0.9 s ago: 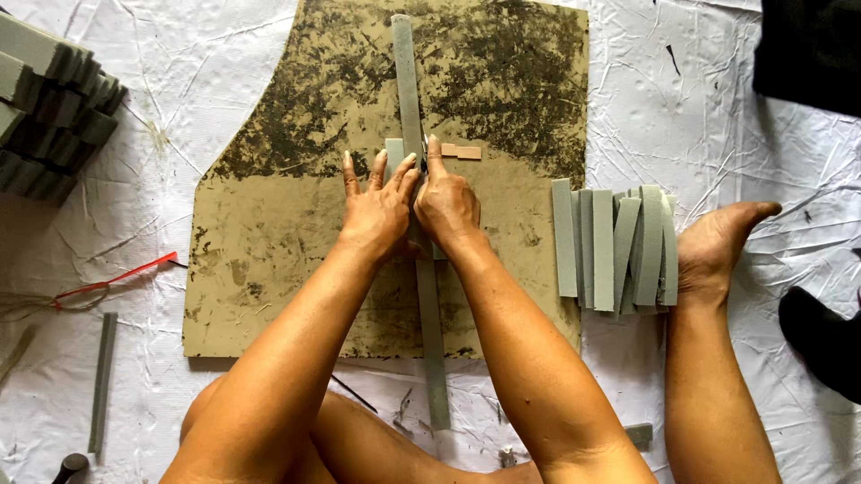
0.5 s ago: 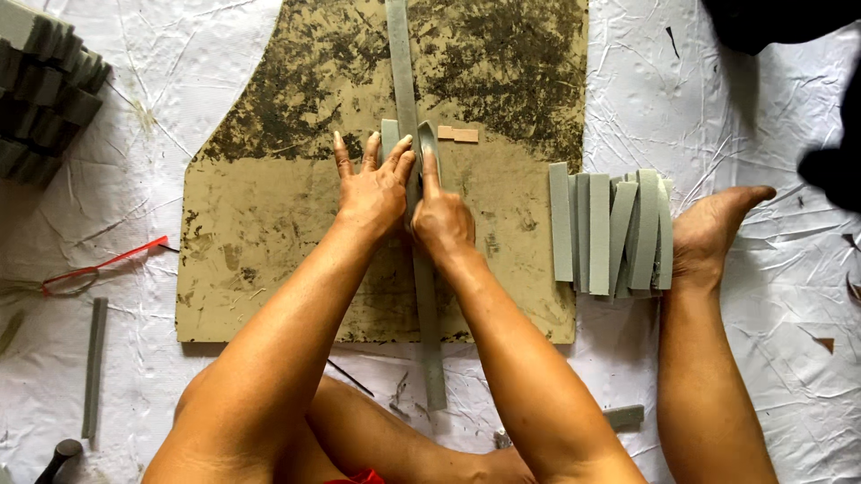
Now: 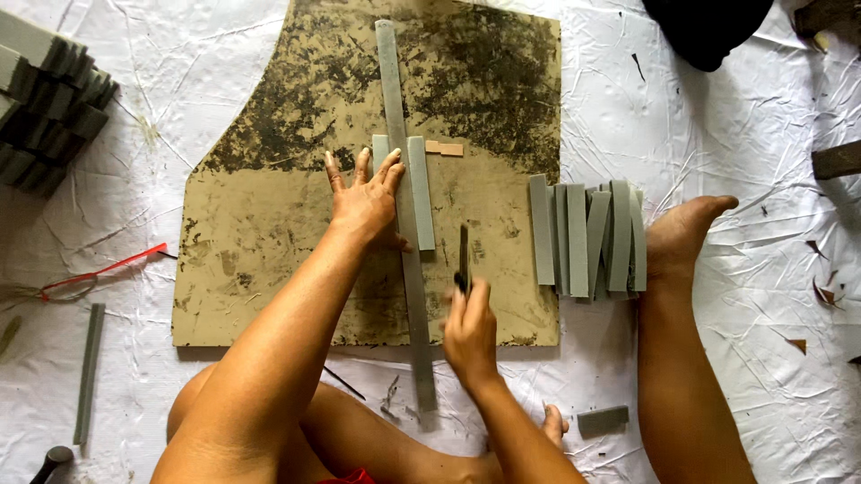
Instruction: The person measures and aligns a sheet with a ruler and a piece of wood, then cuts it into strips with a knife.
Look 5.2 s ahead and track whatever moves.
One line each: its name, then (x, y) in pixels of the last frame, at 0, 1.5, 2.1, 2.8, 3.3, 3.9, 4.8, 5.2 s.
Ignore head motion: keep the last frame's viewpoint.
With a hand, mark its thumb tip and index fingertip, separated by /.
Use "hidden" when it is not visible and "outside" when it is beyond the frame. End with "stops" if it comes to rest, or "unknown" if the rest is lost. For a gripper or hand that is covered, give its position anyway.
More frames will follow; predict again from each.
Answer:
utility knife: (463, 262) (412, 168) (443, 225) (511, 200) (457, 125) (428, 113) (417, 116) (426, 131)
long metal ruler: (406, 218) (405, 220) (407, 223) (408, 221) (393, 225) (390, 217) stops
small notched wood piece: (445, 148) (445, 148) (445, 148) (445, 148) (444, 148) (414, 139) (408, 140) (412, 156)
narrow gray foam strip: (421, 192) (421, 192) (421, 192) (513, 180) (494, 164) (475, 148) stops
gray foam sheet piece: (381, 155) (381, 155) (381, 155) (383, 168) (406, 190) stops
left hand: (404, 239)/(403, 163) (405, 238)/(404, 170) (412, 252)/(402, 171) (410, 254)/(400, 192) (412, 269)/(402, 192) (402, 278)/(389, 184) (404, 277)/(390, 184) (404, 270)/(390, 186)
right hand: (457, 295)/(452, 283) (412, 189)/(418, 190) (440, 262)/(441, 262) (477, 219)/(497, 224) (456, 159)/(467, 144) (430, 144)/(429, 134) (425, 143)/(421, 134) (428, 163)/(427, 154)

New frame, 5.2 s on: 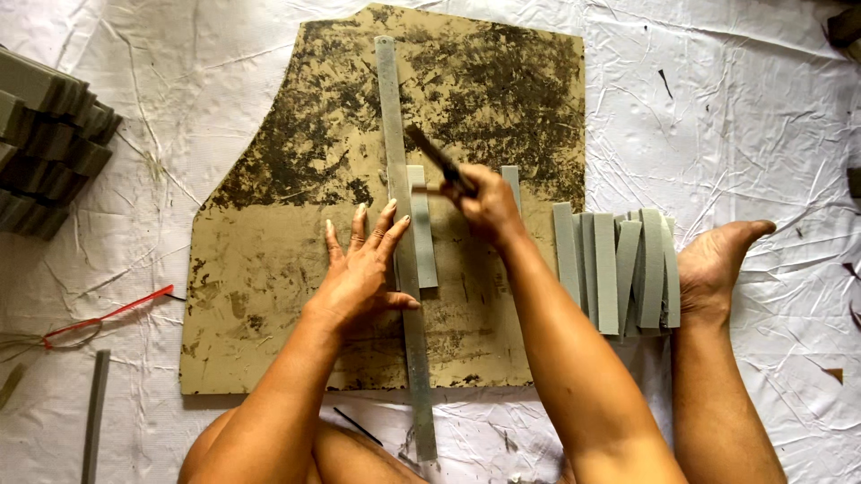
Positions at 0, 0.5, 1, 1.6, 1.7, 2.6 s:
utility knife: (443, 161) (448, 237) (446, 238) (457, 208) (459, 185) (436, 147)
small notched wood piece: (429, 190) (436, 261) (435, 262) (439, 234) (440, 212) (424, 176)
left hand: (421, 310)/(405, 220) (414, 289)/(406, 219) stops
right hand: (446, 195)/(444, 186) (453, 260)/(451, 251) (452, 259)/(452, 253) (460, 239)/(456, 232) (457, 217)/(454, 209) (442, 178)/(438, 170)

